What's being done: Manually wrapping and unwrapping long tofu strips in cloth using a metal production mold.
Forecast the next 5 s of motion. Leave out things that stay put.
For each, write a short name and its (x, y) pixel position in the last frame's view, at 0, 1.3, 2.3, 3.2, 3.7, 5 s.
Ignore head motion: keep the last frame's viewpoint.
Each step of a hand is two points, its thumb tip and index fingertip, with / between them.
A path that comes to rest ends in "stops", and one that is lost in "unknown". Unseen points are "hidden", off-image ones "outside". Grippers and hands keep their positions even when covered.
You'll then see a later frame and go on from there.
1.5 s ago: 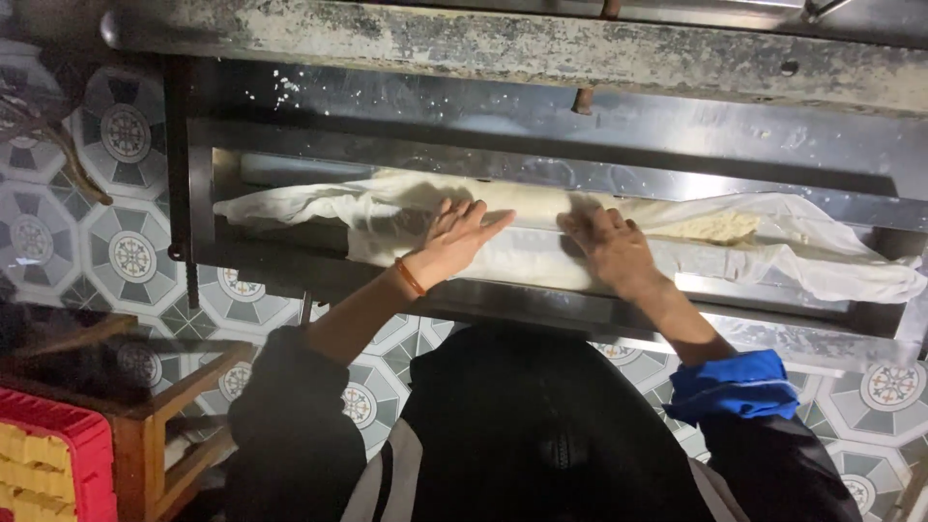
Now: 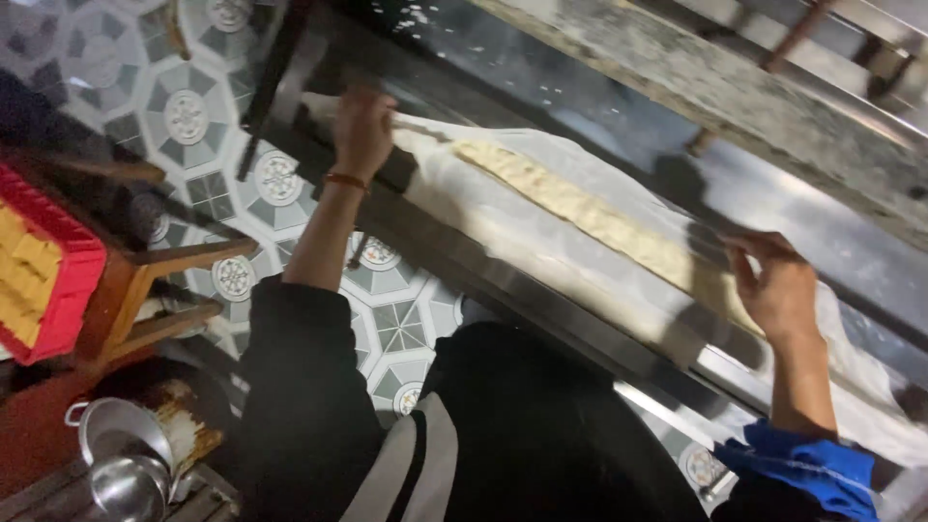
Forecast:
white cheesecloth: (580, 232) (591, 234) (608, 237) (625, 250) (579, 234) (601, 215)
left hand: (388, 110)/(392, 103) (377, 116)/(369, 114) (512, 217)/(502, 190) (520, 201)/(521, 181) (403, 158)/(397, 130) (456, 208)/(458, 204)
right hand: (734, 252)/(721, 237) (395, 79)/(391, 69) (533, 139)/(534, 144) (564, 163)/(578, 167) (535, 130)/(532, 109) (537, 247)/(550, 236)

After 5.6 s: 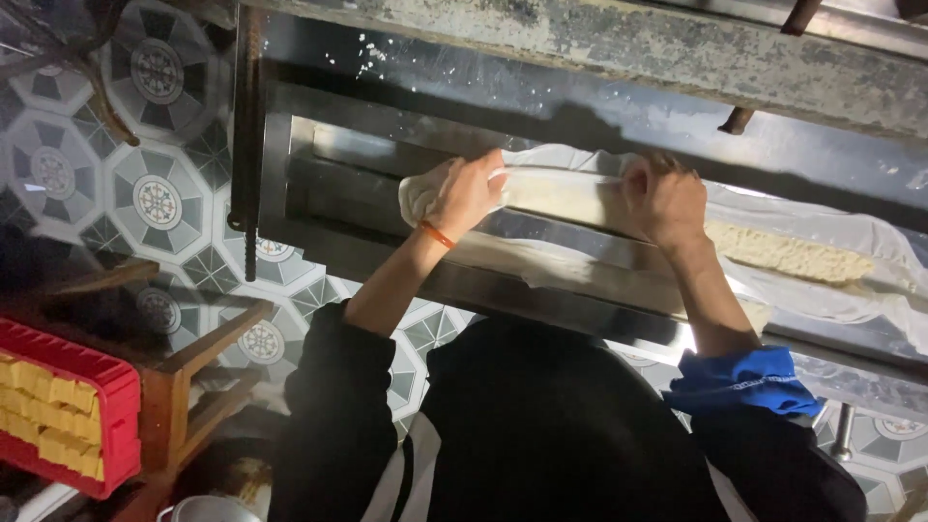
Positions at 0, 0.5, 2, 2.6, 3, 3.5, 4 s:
white cheesecloth: (609, 206) (652, 221) (740, 274) (794, 310) (737, 221) (670, 221) (644, 233)
left hand: (505, 179)/(503, 168) (497, 165)/(503, 155) (899, 233)/(895, 232) outside outside (622, 273)/(676, 266) (637, 283)/(612, 273)
right hand: (627, 183)/(636, 179) (520, 237)/(522, 198) outside outside (886, 310)/outside (760, 268)/(774, 244) (747, 265)/(772, 239)

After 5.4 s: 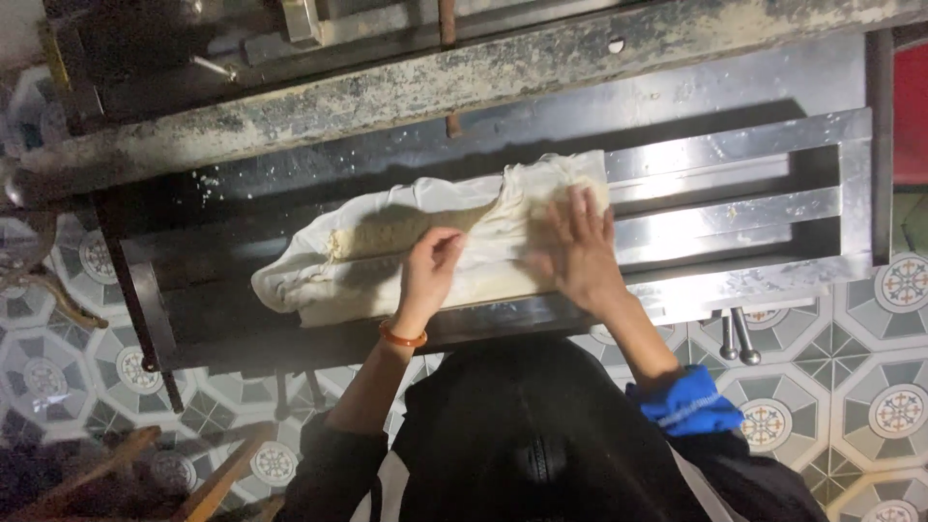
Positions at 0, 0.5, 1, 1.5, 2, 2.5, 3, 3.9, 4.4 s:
white cheesecloth: (457, 215) (512, 236) (510, 235) (510, 234) (485, 235) (482, 232) (466, 213) (508, 208) (490, 204)
left hand: (466, 237)/(464, 230) (427, 205)/(427, 175) (383, 189)/(386, 192) (398, 259)/(418, 250) (352, 271)/(347, 270) (319, 299)/(314, 295) (312, 223)/(307, 224) (297, 216)/(290, 218) (299, 199)/(294, 210)
right hand: (531, 259)/(543, 203) (834, 211)/(889, 190) (583, 164)/(587, 157) (599, 230)/(580, 222) (633, 237)/(636, 221) (678, 226)/(676, 220) (572, 215)/(548, 196) (652, 204)/(661, 198) (673, 150)/(673, 159)

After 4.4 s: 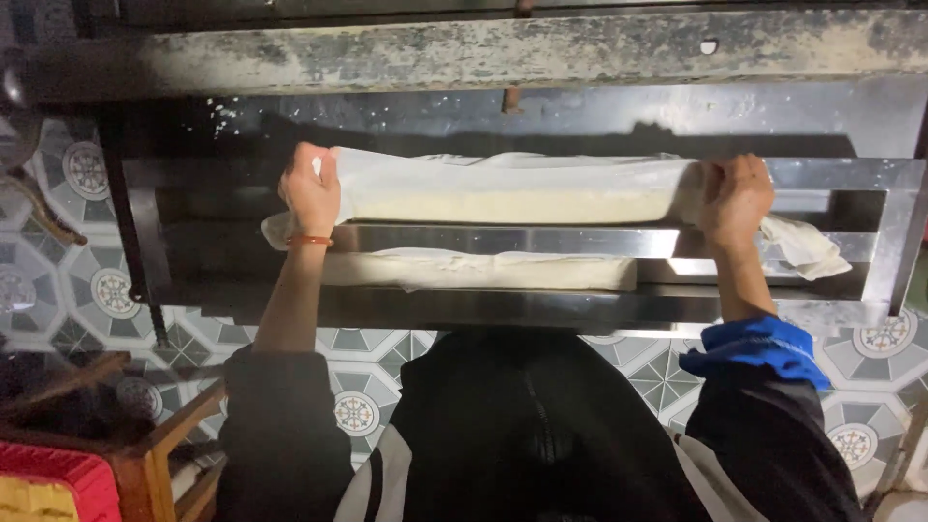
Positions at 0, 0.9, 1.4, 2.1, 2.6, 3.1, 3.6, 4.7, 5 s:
white cheesecloth: (529, 191) (524, 231) (490, 232) (443, 249) (501, 230) (493, 224) (452, 231) (522, 228) (521, 236)
left hand: (330, 150)/(323, 161) (347, 174)/(344, 178) (347, 194)/(359, 189) (362, 232)/(360, 236) (348, 244)/(359, 242) (318, 148)/(313, 131) (286, 196)/(280, 189) (419, 250)/(407, 219) (425, 256)/(417, 224)
right hand: (724, 170)/(722, 180) (685, 160)/(688, 156) unknown

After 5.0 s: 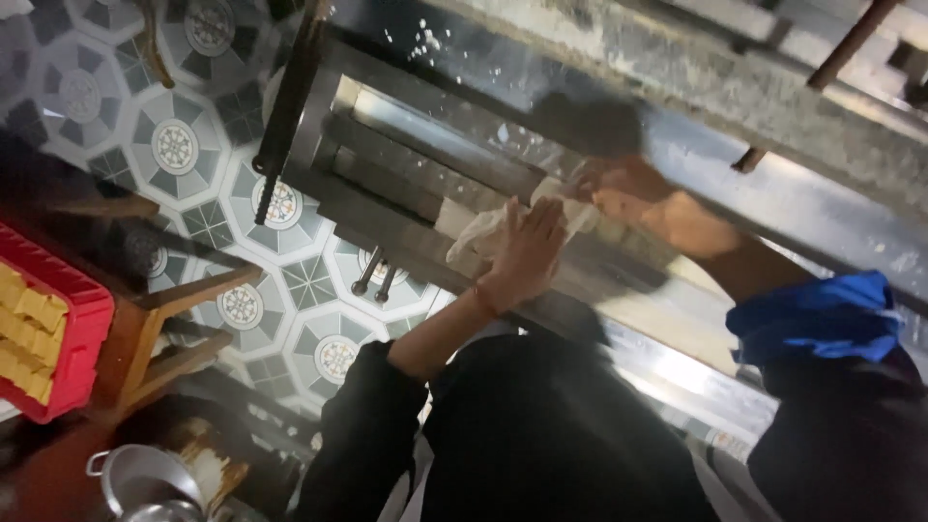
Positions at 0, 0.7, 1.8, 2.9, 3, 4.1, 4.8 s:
white cheesecloth: (667, 290) (617, 283) (685, 285) (697, 302) (700, 299) (672, 285) (664, 276)
left hand: (553, 265)/(559, 232) (462, 275)/(459, 258) (498, 203)/(506, 211) (477, 166)/(492, 170) (481, 169)/(491, 174) (480, 187)/(481, 183) (443, 225)/(438, 221)
right hand: (574, 175)/(573, 184) (502, 192)/(471, 156) (583, 238)/(554, 221) (894, 347)/(893, 338) (902, 353)/(901, 355) (581, 281)/(600, 236) (593, 286)/(597, 265)

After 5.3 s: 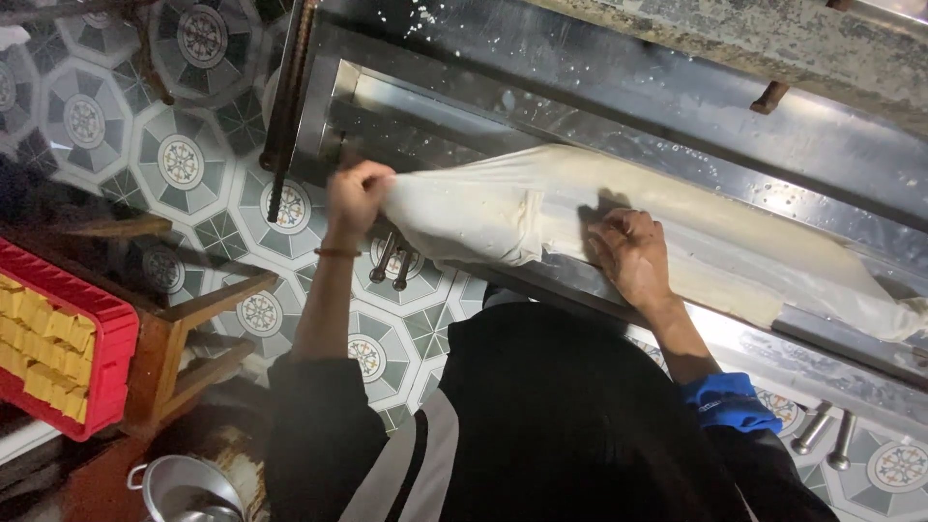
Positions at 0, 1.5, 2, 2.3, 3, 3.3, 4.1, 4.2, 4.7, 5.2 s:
white cheesecloth: (679, 225) (668, 222) (715, 226) (739, 241) (724, 210) (739, 217) (733, 242) (735, 233) (846, 285) (855, 292)
left hand: (392, 175)/(395, 175) (477, 213)/(485, 202) (457, 194)/(452, 196) (449, 185)/(453, 182) (536, 125)/(544, 115) (631, 234)/(655, 200) outside outside outside outside
right hand: (590, 237)/(589, 223) (522, 245)/(545, 215) (702, 256)/(706, 257) (869, 322)/(866, 315) (787, 257)/(797, 234) (771, 279)/(803, 248) outside outside outside outside

